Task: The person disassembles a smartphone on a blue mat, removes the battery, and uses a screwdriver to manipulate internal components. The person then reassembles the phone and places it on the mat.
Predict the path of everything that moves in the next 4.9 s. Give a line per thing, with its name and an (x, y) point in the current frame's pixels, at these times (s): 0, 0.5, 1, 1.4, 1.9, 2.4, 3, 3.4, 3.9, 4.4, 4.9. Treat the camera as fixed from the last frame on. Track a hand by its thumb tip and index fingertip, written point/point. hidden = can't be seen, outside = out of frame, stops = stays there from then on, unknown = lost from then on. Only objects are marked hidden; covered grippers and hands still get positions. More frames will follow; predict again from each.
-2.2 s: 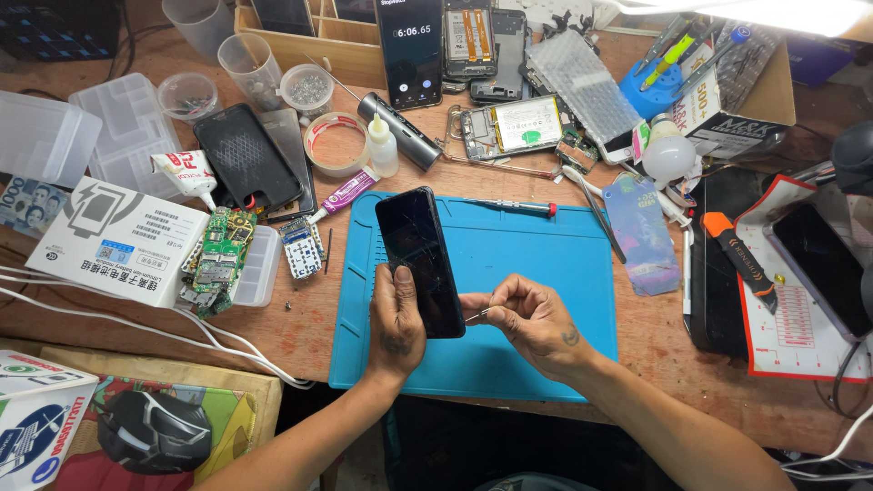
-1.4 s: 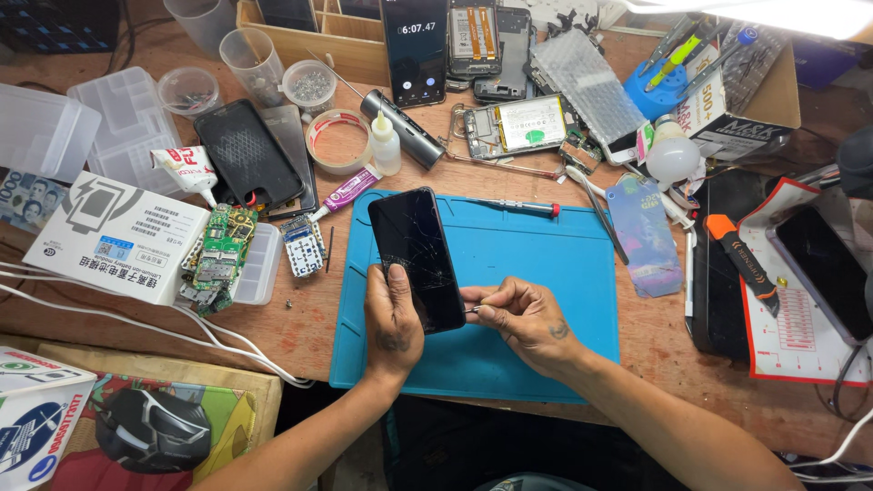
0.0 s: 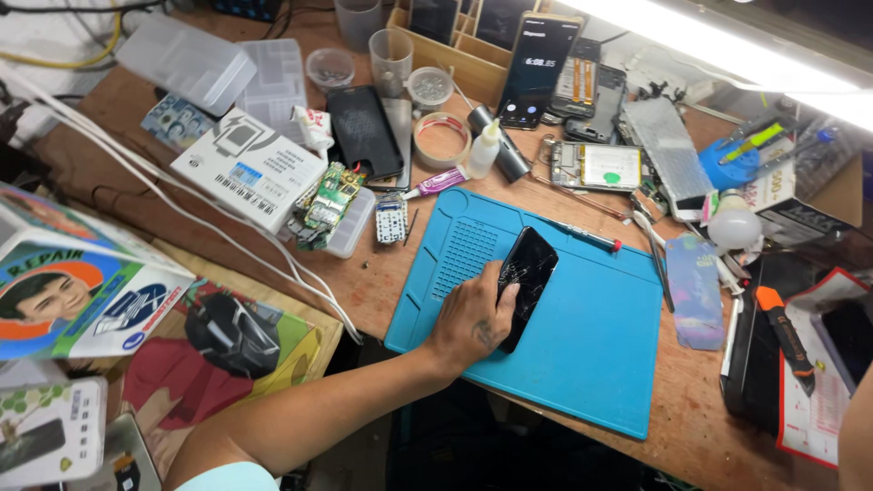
black smartphone with cracked screen: (522, 288) (509, 288) (499, 297) stops
clear hinged plastic box: (186, 63) (186, 63) (186, 63) (153, 46) (141, 63) (426, 184) (631, 321) (552, 276) (439, 249) (433, 269) (435, 259)
left hand: (515, 286)/(503, 273) (498, 293)/(476, 278) (228, 41)/(153, 40) (223, 29)/(132, 46) outside/(105, 35) (371, 216)/(370, 170) (662, 421)/(625, 351) (484, 335)/(454, 300) (423, 315)/(365, 260) (433, 308)/(358, 256) (434, 310)/(363, 254)
right hand: (808, 152)/(815, 151) (791, 236)/(790, 227) (669, 305)/(674, 298) (665, 311)/(670, 299) (668, 314)/(671, 307) (645, 330)/(641, 311) (660, 326)/(644, 285) (597, 274)/(576, 238) (433, 220)/(410, 210) (415, 226)/(398, 226) (470, 292)/(463, 276)

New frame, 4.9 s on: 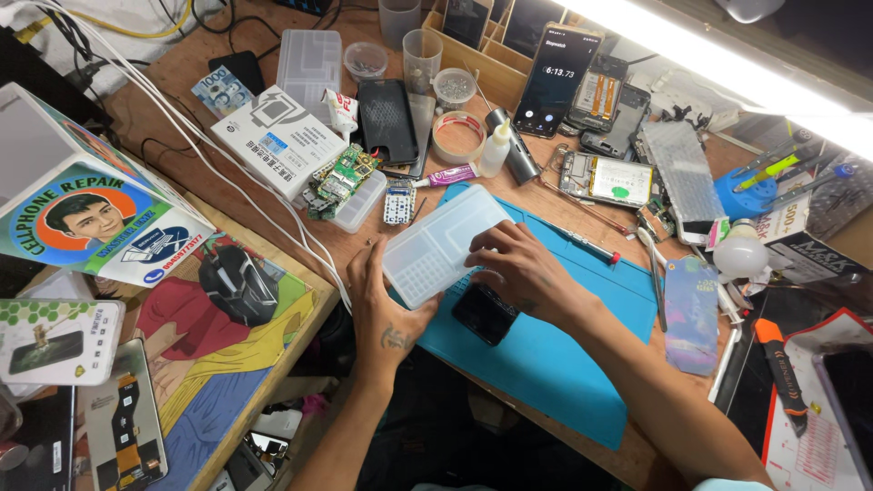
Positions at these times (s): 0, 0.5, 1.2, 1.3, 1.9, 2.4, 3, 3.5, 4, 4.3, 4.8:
clear hinged plastic box: (445, 247) (442, 246) (444, 242) (443, 242) (420, 221) (415, 212) stops
left hand: (438, 294)/(379, 233) (443, 299)/(381, 242) (449, 285)/(382, 242) (440, 274)/(381, 244) (361, 211)/(356, 248) (427, 279)/(397, 267) (498, 345)/(481, 301) (503, 351)/(478, 283) stops
right hand: (474, 281)/(469, 265) (468, 274)/(466, 263) (478, 278)/(476, 271) (479, 278)/(477, 272) (477, 282)/(477, 275) (558, 264)/(551, 254) (533, 337)/(530, 328) (515, 348)/(521, 327) (511, 340)/(521, 329) (512, 343)/(522, 330) (516, 350)/(526, 332)

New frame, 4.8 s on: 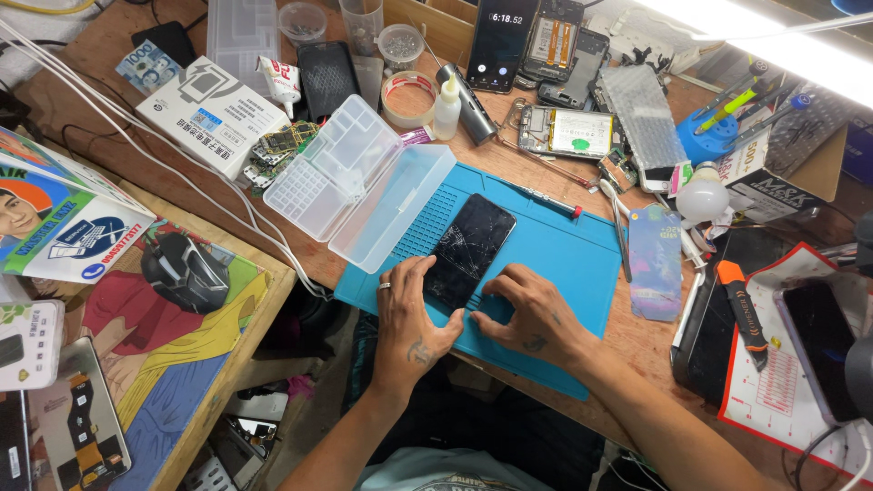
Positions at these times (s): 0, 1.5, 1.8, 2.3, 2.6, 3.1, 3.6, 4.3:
black smartphone with cracked screen: (468, 252) (468, 252) (468, 252) (468, 252) (468, 252) (468, 252) (479, 258) (501, 264)
left hand: (463, 314)/(432, 258) (392, 282)/(384, 280) (375, 273)/(367, 268) (378, 272)/(358, 259) (379, 271)/(353, 259) (468, 305)/(425, 259) (479, 309)/(442, 246) (478, 292)/(465, 205)
right hand: (479, 316)/(488, 297) (405, 232)/(412, 206) (417, 231)/(421, 211) (414, 229)/(415, 214) (415, 228)/(417, 211) (521, 228)/(523, 207) (565, 221)/(573, 205) (506, 310)/(502, 230)

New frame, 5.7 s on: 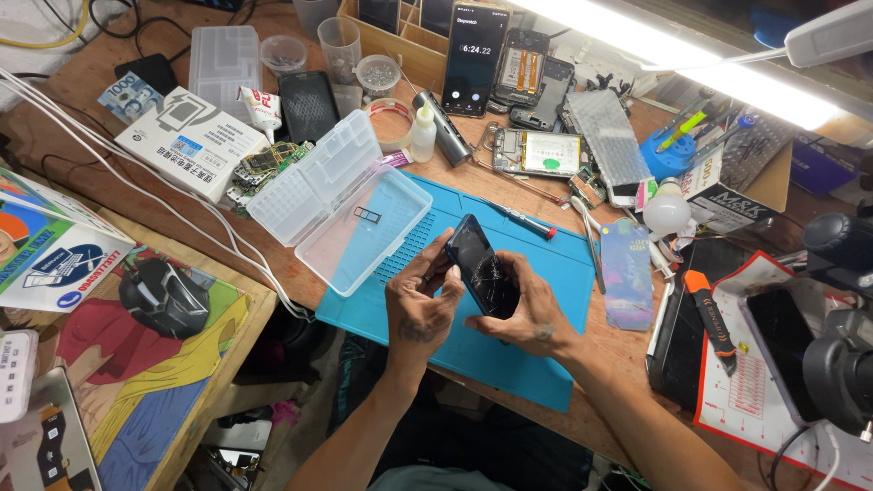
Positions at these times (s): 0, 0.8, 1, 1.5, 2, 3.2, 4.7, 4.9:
black smartphone with cracked screen: (482, 267) (479, 271) (478, 271) (477, 275) (473, 285) (471, 303) (479, 307) (478, 312)
left hand: (455, 271)/(451, 231) (450, 265)/(440, 239) (443, 264)/(439, 240) (432, 269)/(435, 252) (426, 288)/(430, 271) (426, 289)/(437, 287) (437, 298)/(451, 276) (435, 304)/(451, 285)
right hand: (468, 327)/(492, 257) (467, 327)/(497, 256) (467, 328)/(496, 257) (470, 329)/(495, 260) (480, 336)/(492, 261) (491, 342)/(488, 271) (506, 336)/(488, 269) (506, 340)/(486, 273)

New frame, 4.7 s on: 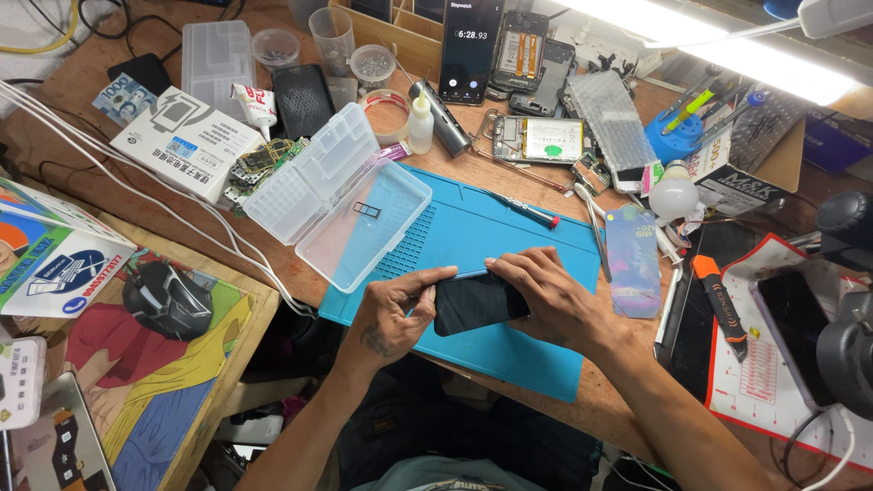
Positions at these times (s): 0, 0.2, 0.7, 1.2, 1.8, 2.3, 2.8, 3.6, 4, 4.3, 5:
black smartphone with cracked screen: (480, 301) (480, 306) (480, 316) (480, 318) (458, 367) (508, 287) (518, 286) (516, 262) (482, 276) (481, 275) (488, 243)
left hand: (437, 293)/(451, 270) (436, 299)/(452, 279) (446, 319)/(458, 299) (445, 315)/(457, 309) (468, 333)/(469, 325) (462, 302)/(476, 276) (495, 320)/(506, 283) (529, 332)/(512, 272) (446, 284)/(450, 264) (454, 244)/(442, 218) (515, 253)/(471, 221)
right hand: (510, 329)/(489, 262) (510, 333)/(487, 267) (513, 319)/(486, 272) (523, 303)/(484, 270) (491, 319)/(460, 294) (517, 310)/(516, 236) (505, 320)/(522, 240) (525, 287)/(497, 253) (538, 271)/(525, 255) (528, 308)/(527, 286) (527, 305)/(519, 282)

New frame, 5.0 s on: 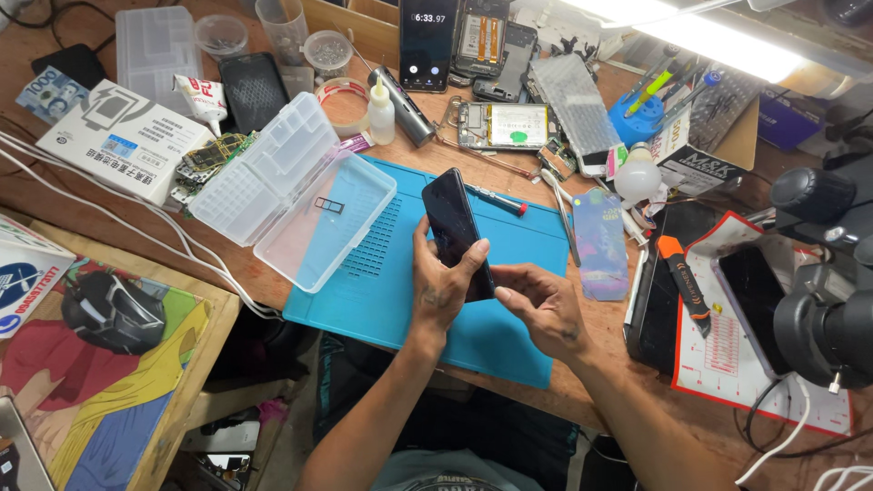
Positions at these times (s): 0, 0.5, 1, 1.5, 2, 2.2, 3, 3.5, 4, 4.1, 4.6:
black smartphone with cracked screen: (457, 233) (458, 232) (457, 234) (458, 233) (460, 235) (467, 240) (477, 234) (485, 238) (499, 246) (502, 249) (507, 270)
left hand: (483, 243)/(439, 211) (489, 246)/(436, 211) (492, 249)/(433, 209) (487, 246)/(432, 211) (483, 246)/(431, 212) (488, 249)/(439, 209) (519, 261)/(447, 208) (520, 268)/(453, 205) (515, 288)/(472, 206) (518, 292)/(477, 209) (503, 316)/(489, 226)
right hand: (498, 294)/(490, 271) (505, 293)/(499, 272) (504, 287)/(510, 273) (505, 279)/(515, 274) (503, 275)/(508, 261) (504, 260)/(512, 250) (511, 203)/(508, 182) (523, 199)/(513, 191) (545, 217)/(540, 197) (546, 221)/(542, 199) (541, 241)/(523, 222)

